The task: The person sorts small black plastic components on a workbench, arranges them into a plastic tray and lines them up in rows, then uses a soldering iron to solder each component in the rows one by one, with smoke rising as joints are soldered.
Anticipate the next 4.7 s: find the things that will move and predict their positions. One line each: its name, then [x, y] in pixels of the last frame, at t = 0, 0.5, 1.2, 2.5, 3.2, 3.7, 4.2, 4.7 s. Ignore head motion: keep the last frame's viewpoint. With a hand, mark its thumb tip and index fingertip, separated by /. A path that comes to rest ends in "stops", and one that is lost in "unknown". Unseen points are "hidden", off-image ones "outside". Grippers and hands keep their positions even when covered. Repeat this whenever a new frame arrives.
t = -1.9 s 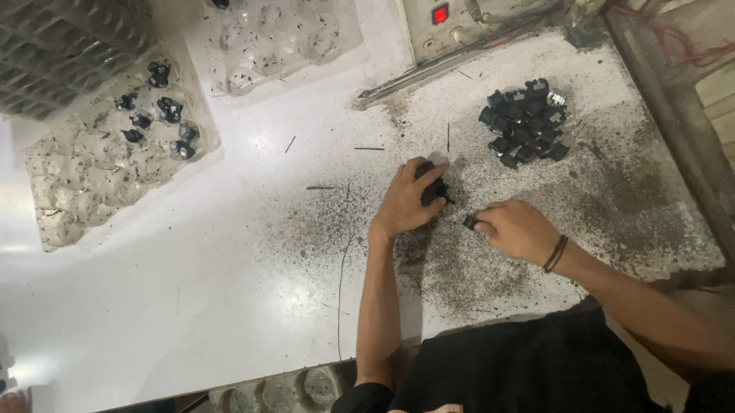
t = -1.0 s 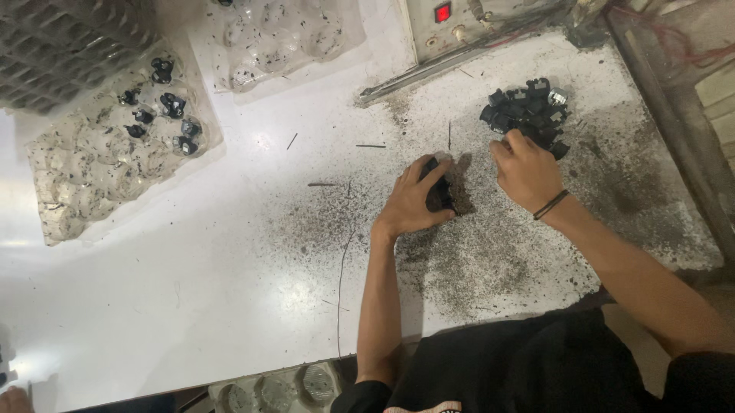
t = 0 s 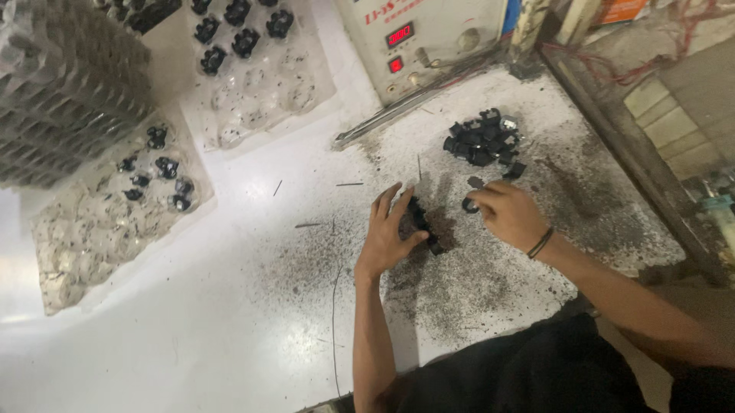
small black plastic component: [471, 205] [454, 267] [448, 254] hidden [445, 260] stops
small black plastic component: hidden hidden hidden [511, 172] [499, 174] [487, 218] [481, 235] [454, 288]
left hand: [429, 237]/[414, 194] [431, 253]/[430, 246] [423, 252]/[423, 244] [434, 267]/[434, 262] [442, 291]/[443, 276] [444, 288]/[445, 278] [440, 290]/[442, 279] [437, 284]/[439, 278]
right hand: [485, 204]/[473, 194] [456, 271]/[467, 274] [438, 259]/[451, 256] [448, 289]/[456, 287] [494, 203]/[486, 179] [485, 230]/[479, 213] [491, 256]/[481, 240] [451, 292]/[462, 291]

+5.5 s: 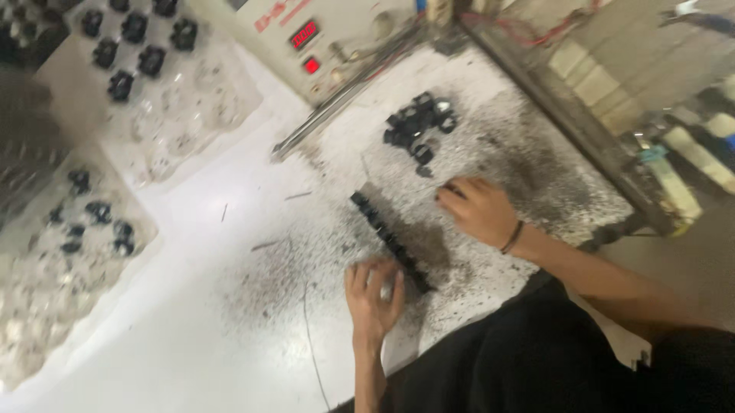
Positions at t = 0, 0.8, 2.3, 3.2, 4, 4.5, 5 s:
small black plastic component: [446, 192] [376, 188] hidden hidden hidden hidden hidden
small black plastic component: hidden hidden hidden hidden [393, 153] [404, 218] [405, 222]
left hand: [395, 272]/[391, 263] [362, 200]/[359, 183] [380, 184]/[383, 169] [388, 198]/[389, 177] [397, 214]/[388, 183] [398, 213]/[394, 179] [398, 212]/[393, 178]
right hand: [439, 204]/[442, 196] [385, 188]/[397, 187] [402, 195]/[399, 192] [432, 199]/[419, 187] [406, 167]/[396, 155] [414, 231]/[416, 223] [412, 228]/[420, 226]

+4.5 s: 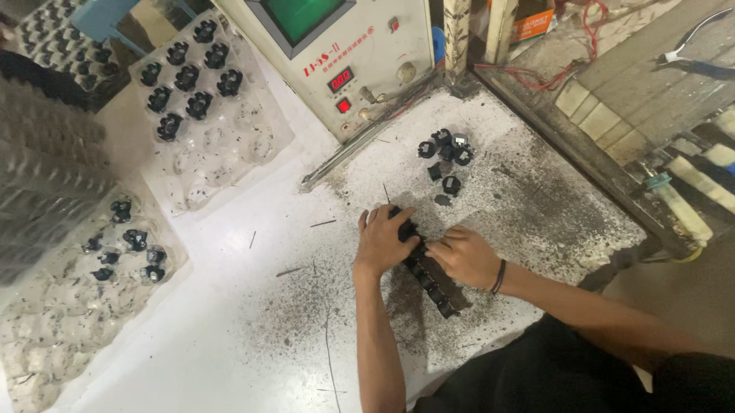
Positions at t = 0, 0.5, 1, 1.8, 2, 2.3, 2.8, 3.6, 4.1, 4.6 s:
small black plastic component: [451, 185] [451, 185] [445, 196] [437, 261] [435, 261] hidden hidden hidden hidden [428, 253]
small black plastic component: hidden hidden hidden [435, 173] [435, 173] [435, 173] [439, 182] [460, 223] [445, 276] [443, 272]
left hand: [417, 241]/[413, 209] [416, 241]/[412, 208] [429, 253]/[410, 205] [425, 255]/[408, 209] [425, 254]/[409, 209] [433, 266]/[408, 203] [436, 270]/[413, 203] [439, 270]/[409, 206] [442, 271]/[411, 208] [442, 273]/[430, 257]
right hand: [433, 259]/[435, 251] [431, 255]/[439, 254] [460, 207]/[448, 186] [459, 269]/[446, 259] [442, 270]/[443, 263] [458, 205]/[449, 187] [449, 206]/[435, 190] [467, 240]/[460, 216] [451, 273]/[457, 268] [481, 194]/[467, 180]

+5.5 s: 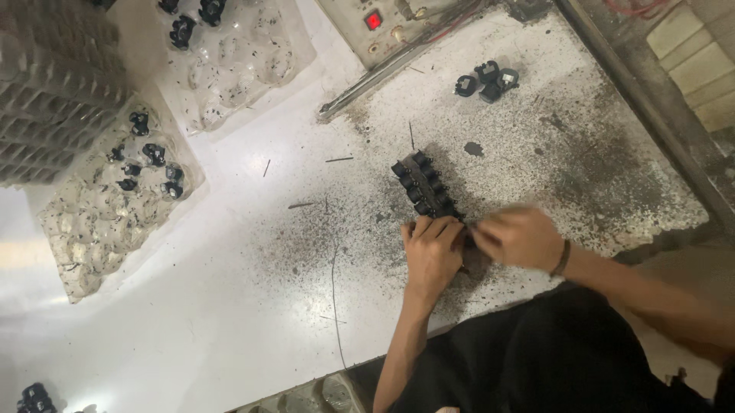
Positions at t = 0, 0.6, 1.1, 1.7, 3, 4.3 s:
small black plastic component: hidden [499, 245] [482, 255] hidden [475, 257] [475, 257]
small black plastic component: [508, 79] [508, 79] [508, 79] [495, 115] hidden hidden
small black plastic component: hidden [486, 74] [486, 74] [486, 74] [486, 74] [446, 108]
left hand: [460, 234]/[460, 226] [468, 250]/[469, 240] [461, 247]/[464, 239] [471, 258]/[470, 250] [397, 153]/[395, 139] [391, 149]/[388, 134]
right hand: [473, 220]/[479, 216] [503, 253]/[503, 236] [476, 255]/[485, 249] [502, 132]/[492, 109] [431, 127]/[426, 119] [459, 106]/[459, 105]

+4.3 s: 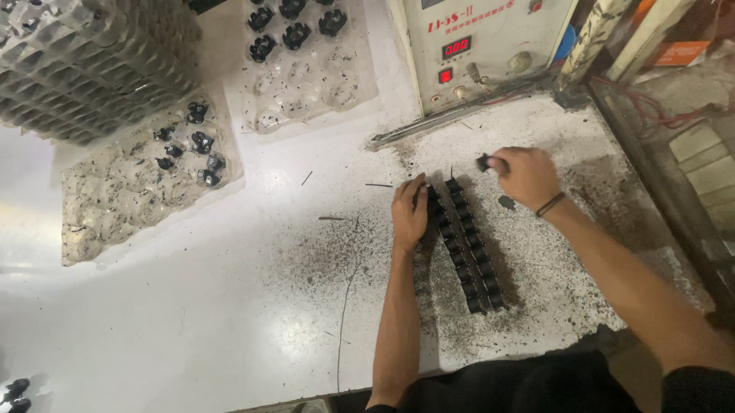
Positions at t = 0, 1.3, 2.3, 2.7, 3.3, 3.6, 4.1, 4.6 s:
soldering iron with blue handle: outside outside outside [613, 301] [644, 342] [644, 387] [637, 385] [618, 380]
small black plastic component: [485, 163] [428, 180] [428, 180] [428, 180] [428, 180] hidden hidden hidden
left hand: [423, 188]/[422, 175] [351, 240]/[331, 229] [396, 278]/[400, 274] [615, 333]/[623, 334] [473, 320]/[485, 301] [484, 327]/[492, 306] [498, 330]/[503, 314] [496, 334]/[502, 316]
right hand: [491, 166]/[491, 165] [587, 296]/[598, 282] outside [624, 348]/[633, 337] [651, 358]/[633, 329] [638, 400]/[639, 374] [625, 391]/[630, 375] [617, 396]/[616, 366]

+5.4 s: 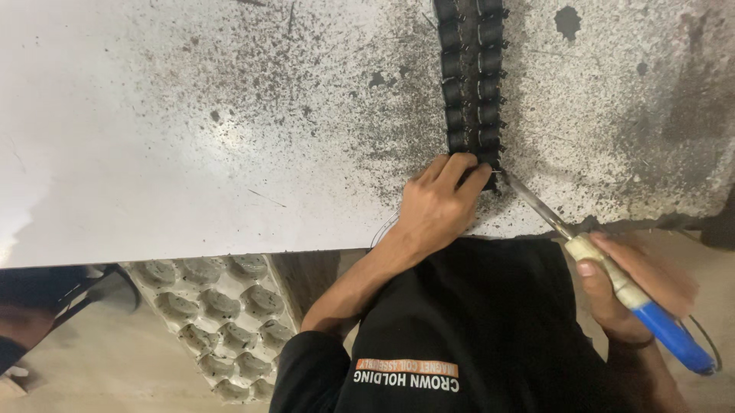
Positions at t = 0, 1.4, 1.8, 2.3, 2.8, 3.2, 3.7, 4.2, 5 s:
soldering iron with blue handle: [609, 270] [621, 240] [602, 246] [631, 219] [588, 225] [646, 200] [627, 191] [656, 184] [625, 193]
left hand: [469, 189]/[485, 168] [472, 168]/[491, 144] [479, 175]/[494, 152] [470, 127]/[493, 98] [486, 142]/[499, 122] [453, 117]/[476, 93] [477, 122]/[492, 101] [465, 127]/[480, 112] [476, 119]/[492, 100]
right hand: [584, 255]/[595, 237] [588, 227]/[602, 205] [571, 242]/[576, 217] [606, 202]/[619, 184] [561, 210]/[580, 183] [620, 181]/[634, 161] [593, 171]/[611, 149] [616, 161]/[637, 137] [598, 174]/[613, 153]

